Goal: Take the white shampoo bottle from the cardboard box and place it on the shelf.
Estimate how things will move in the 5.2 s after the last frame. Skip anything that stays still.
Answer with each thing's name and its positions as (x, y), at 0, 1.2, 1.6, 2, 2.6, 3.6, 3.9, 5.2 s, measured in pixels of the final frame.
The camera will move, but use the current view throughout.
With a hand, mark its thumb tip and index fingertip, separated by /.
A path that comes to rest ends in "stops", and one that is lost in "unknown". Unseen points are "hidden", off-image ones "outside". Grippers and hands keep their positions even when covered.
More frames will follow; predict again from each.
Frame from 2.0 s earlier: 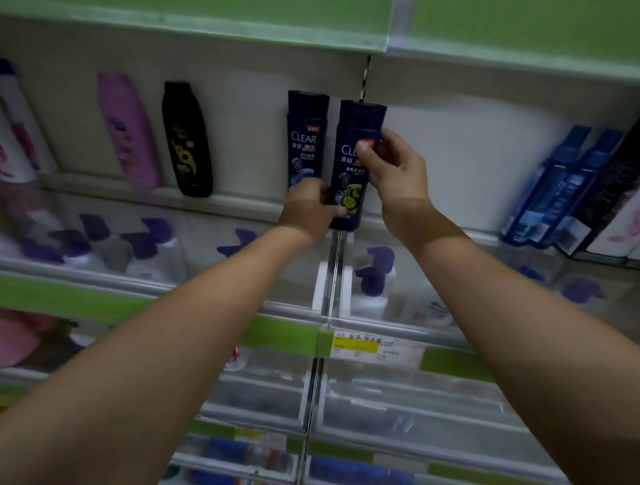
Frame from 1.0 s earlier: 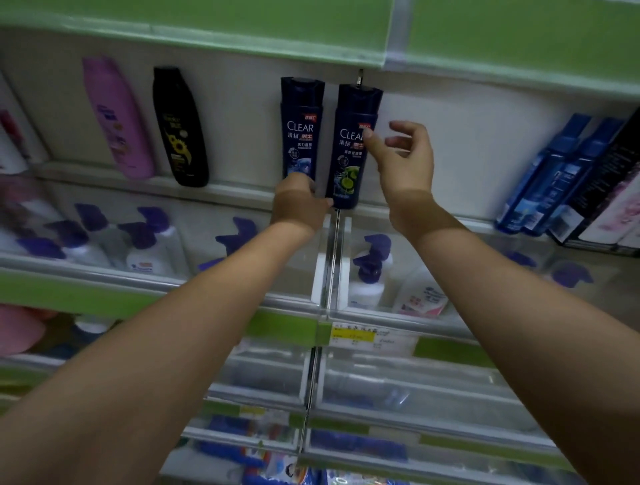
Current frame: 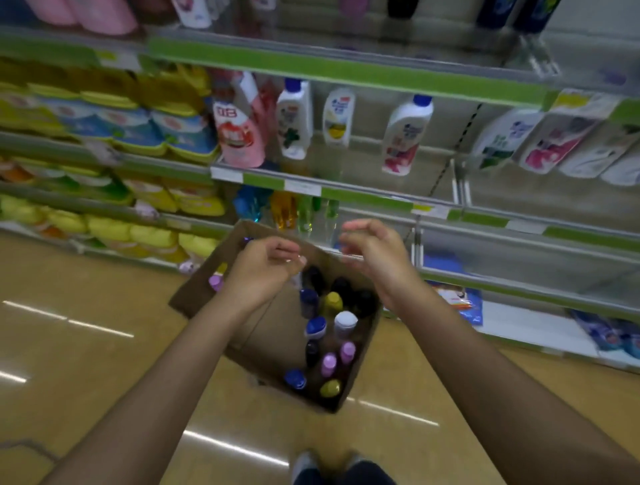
white Head & Shoulders bottle with blue cap: (315, 329) (305, 322) (289, 283) (248, 208) (224, 101) (201, 17) (223, 23) outside
left hand: (304, 258)/(302, 250) (257, 310)/(264, 306) (263, 288)/(269, 287) (255, 215)/(261, 222) (209, 134)/(242, 149) (222, 95)/(229, 77) (237, 91)/(242, 76) outside
right hand: (342, 239)/(342, 229) (302, 327)/(316, 316) (294, 288)/(306, 276) (278, 224)/(282, 199) (279, 89)/(281, 75) outside outside outside

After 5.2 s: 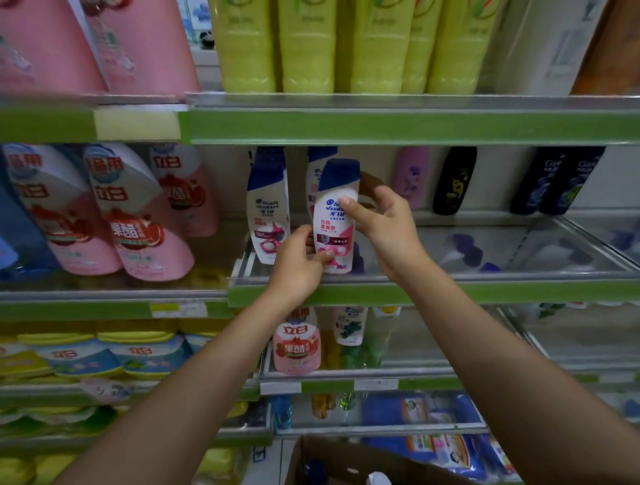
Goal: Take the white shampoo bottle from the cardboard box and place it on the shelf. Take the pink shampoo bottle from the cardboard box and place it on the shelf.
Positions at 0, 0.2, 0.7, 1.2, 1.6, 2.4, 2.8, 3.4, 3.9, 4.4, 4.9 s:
white Head & Shoulders bottle with blue cap: (336, 216) (333, 214) (326, 200) stops
pink Rejoice shampoo bottle: outside outside outside outside outside outside outside outside (339, 463) (389, 446) (560, 368)
left hand: (336, 247)/(330, 230) (328, 243)/(326, 233) (321, 234)/(317, 218) (322, 228)/(316, 216) (330, 248)/(321, 228) outside outside outside outside outside (569, 461)/(534, 405)
right hand: (341, 202)/(348, 186) (339, 205)/(340, 182) (330, 195)/(339, 171) (324, 188)/(335, 167) (349, 207)/(376, 174) outside/(353, 474) outside outside (345, 438)/(343, 429) (404, 414)/(391, 382) (604, 332)/(558, 299)

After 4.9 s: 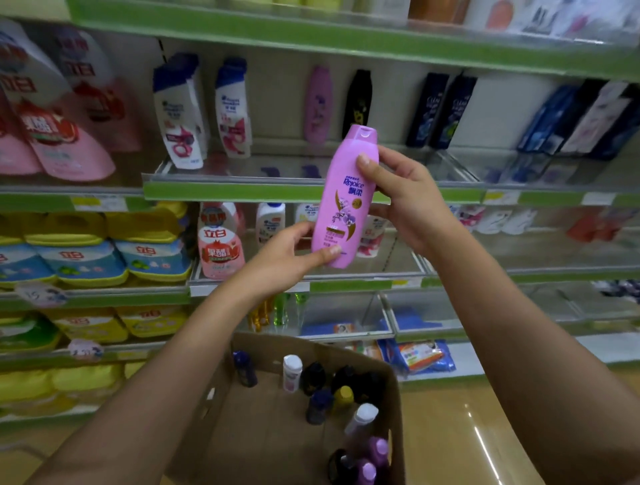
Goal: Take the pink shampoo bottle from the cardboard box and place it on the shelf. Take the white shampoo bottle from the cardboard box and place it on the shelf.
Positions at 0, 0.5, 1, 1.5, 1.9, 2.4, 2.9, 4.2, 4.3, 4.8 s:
pink Rejoice shampoo bottle: (346, 197) (370, 152) (331, 125) (325, 127) (325, 119) (323, 112) (322, 111) (314, 152) stops
left hand: (342, 248)/(339, 230) (371, 193)/(355, 168) (328, 157)/(319, 137) (323, 158)/(313, 141) (318, 141)/(313, 133) (313, 136)/(310, 126) (320, 144)/(310, 131) (278, 326)/(271, 320) (266, 343)/(261, 336) (256, 378)/(252, 371)
right hand: (358, 162)/(347, 152) (384, 123)/(375, 107) (336, 101)/(334, 92) (327, 108)/(326, 91) (325, 101)/(327, 89) (321, 92)/(327, 79) (323, 92)/(331, 74) (315, 271)/(302, 282) (308, 289)/(297, 297) (292, 354)/(301, 347)

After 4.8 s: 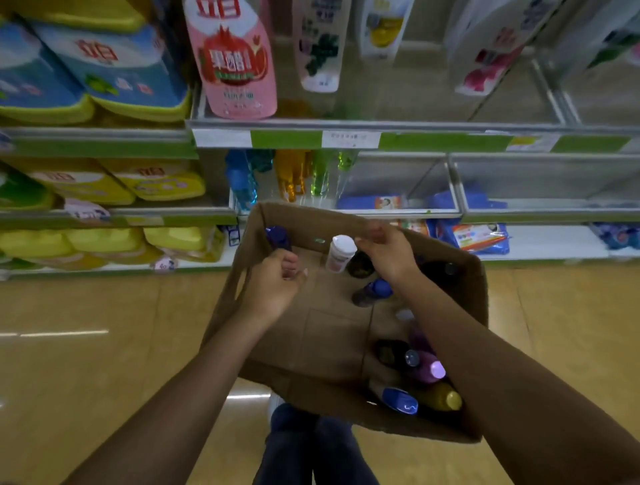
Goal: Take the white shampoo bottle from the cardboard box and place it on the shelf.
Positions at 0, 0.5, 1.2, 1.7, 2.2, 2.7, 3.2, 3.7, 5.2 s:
white Clear shampoo bottle: (340, 254) (339, 253) (364, 182) hidden hidden hidden hidden hidden outside
left hand: (306, 267)/(299, 258) (307, 283)/(302, 275) (340, 239)/(323, 192) unknown
right hand: (354, 238)/(364, 228) (336, 254)/(347, 236) (397, 156)/(395, 121) unknown

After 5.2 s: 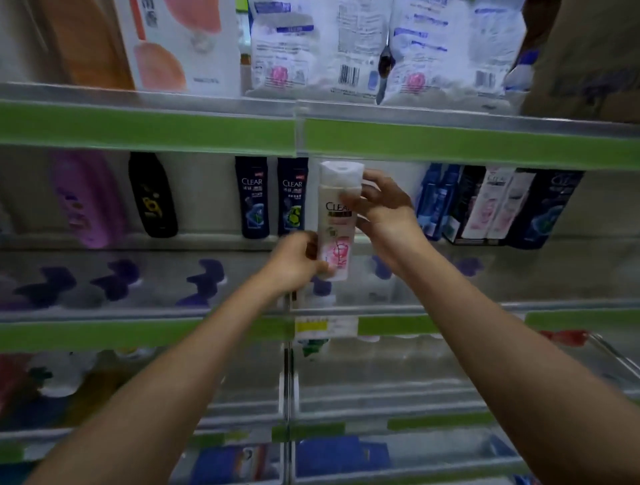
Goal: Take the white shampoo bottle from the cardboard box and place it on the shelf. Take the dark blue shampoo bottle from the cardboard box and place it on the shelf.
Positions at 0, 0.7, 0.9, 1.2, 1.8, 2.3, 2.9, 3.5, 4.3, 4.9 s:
white Clear shampoo bottle: (338, 220) (341, 201) (341, 199) stops
left hand: (337, 267)/(336, 251) (339, 236)/(338, 225) (338, 233)/(336, 221) (336, 230)/(333, 220) (323, 244)/(311, 227) outside outside outside outside outside
right hand: (339, 198)/(347, 180) (344, 183)/(349, 170) (344, 181)/(349, 168) (343, 179)/(354, 167) (353, 210)/(365, 200) outside/(165, 461) outside outside outside outside

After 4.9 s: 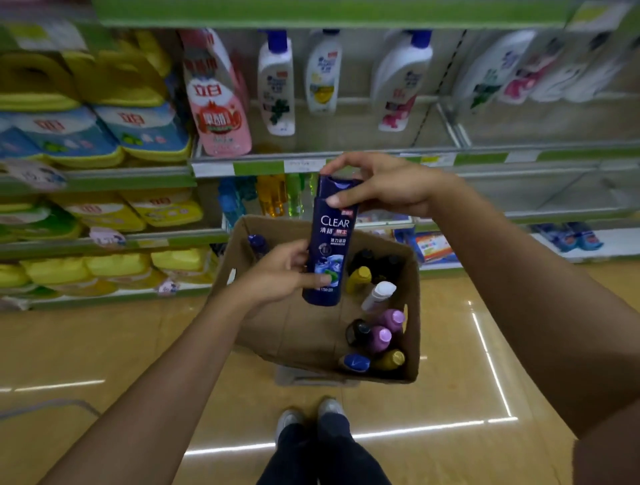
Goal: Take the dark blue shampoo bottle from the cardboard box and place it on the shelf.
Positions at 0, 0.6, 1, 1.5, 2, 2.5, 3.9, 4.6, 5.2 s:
dark blue Clear shampoo bottle with blue emblem: (331, 241) (344, 87) (380, 37) outside outside outside outside outside outside
left hand: (329, 281)/(329, 249) (384, 162)/(335, 124) (387, 109)/(360, 83) outside outside outside outside outside (517, 39)/(485, 8)
right hand: (330, 202)/(321, 179) outside/(325, 13) outside outside outside outside outside outside outside

